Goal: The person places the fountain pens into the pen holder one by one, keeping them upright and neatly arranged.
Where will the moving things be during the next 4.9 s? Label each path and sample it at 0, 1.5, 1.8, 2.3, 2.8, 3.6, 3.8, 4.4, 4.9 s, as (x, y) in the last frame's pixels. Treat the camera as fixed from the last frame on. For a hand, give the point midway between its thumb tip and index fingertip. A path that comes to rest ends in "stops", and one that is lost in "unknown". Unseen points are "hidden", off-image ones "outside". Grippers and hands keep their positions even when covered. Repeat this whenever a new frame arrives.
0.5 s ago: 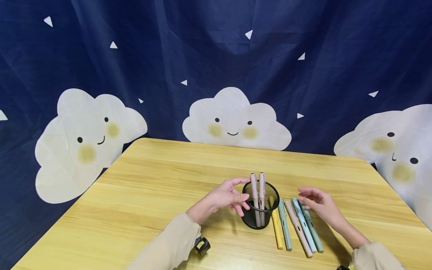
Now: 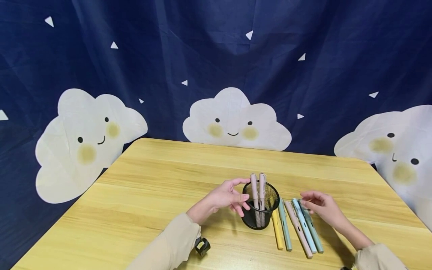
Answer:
sage green fountain pen: (311, 226) (311, 226) (311, 226) (312, 226) (312, 226) (314, 224) (313, 221) (312, 215) (307, 208)
right hand: (302, 200) (303, 207) (302, 207) (303, 208) (303, 208) (308, 207) (308, 205) (307, 199) (307, 193)

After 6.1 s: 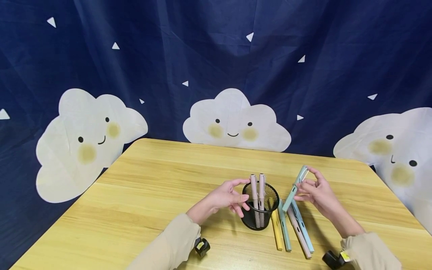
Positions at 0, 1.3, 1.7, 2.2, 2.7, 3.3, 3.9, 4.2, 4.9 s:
sage green fountain pen: (295, 189) (289, 182) (283, 183) (280, 185) (275, 189) (272, 192) (270, 197) (269, 198) (267, 199)
right hand: (302, 176) (298, 170) (293, 170) (287, 169) (279, 175) (273, 178) stops

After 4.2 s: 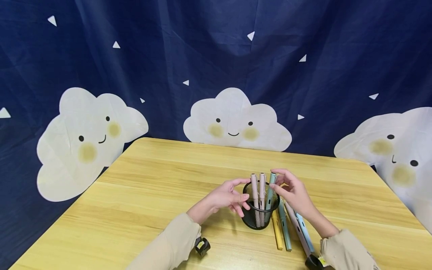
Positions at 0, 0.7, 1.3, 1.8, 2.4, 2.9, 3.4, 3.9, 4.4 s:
right hand: (271, 180) (272, 178) (279, 179) (286, 183) (294, 189) (297, 194) (296, 199) (295, 204) (295, 206)

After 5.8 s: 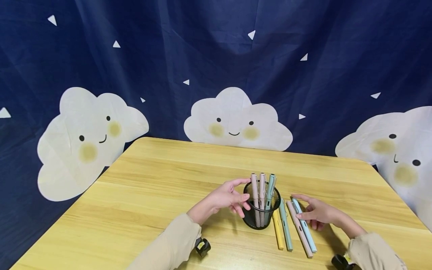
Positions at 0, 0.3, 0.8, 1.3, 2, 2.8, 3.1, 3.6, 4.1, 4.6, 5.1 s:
light blue fountain pen: (304, 225) (305, 225) (307, 225) (308, 225) (309, 227) (311, 225) (311, 222) (311, 217) (310, 207) (306, 198) (299, 190)
right hand: (294, 206) (295, 205) (296, 206) (297, 207) (298, 210) (297, 205) (298, 202) (299, 202) (300, 195) (299, 187) (298, 177)

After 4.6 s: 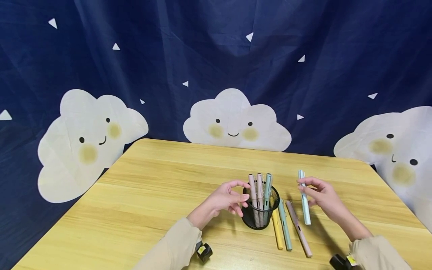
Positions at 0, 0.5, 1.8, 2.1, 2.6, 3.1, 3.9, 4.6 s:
light blue fountain pen: (304, 197) (298, 190) (289, 176) (281, 181) (275, 188) (271, 195) (268, 200) (269, 202)
right hand: (298, 187) (296, 177) (298, 163) (292, 168) (280, 174) (277, 178) (274, 181) (279, 183)

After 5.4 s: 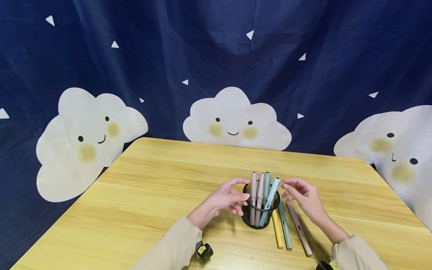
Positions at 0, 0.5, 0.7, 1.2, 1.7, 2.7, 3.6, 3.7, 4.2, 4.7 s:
right hand: (283, 186) (286, 189) (288, 190) (292, 193) (292, 200) (290, 207) (287, 207) (287, 207) (289, 208) (291, 206)

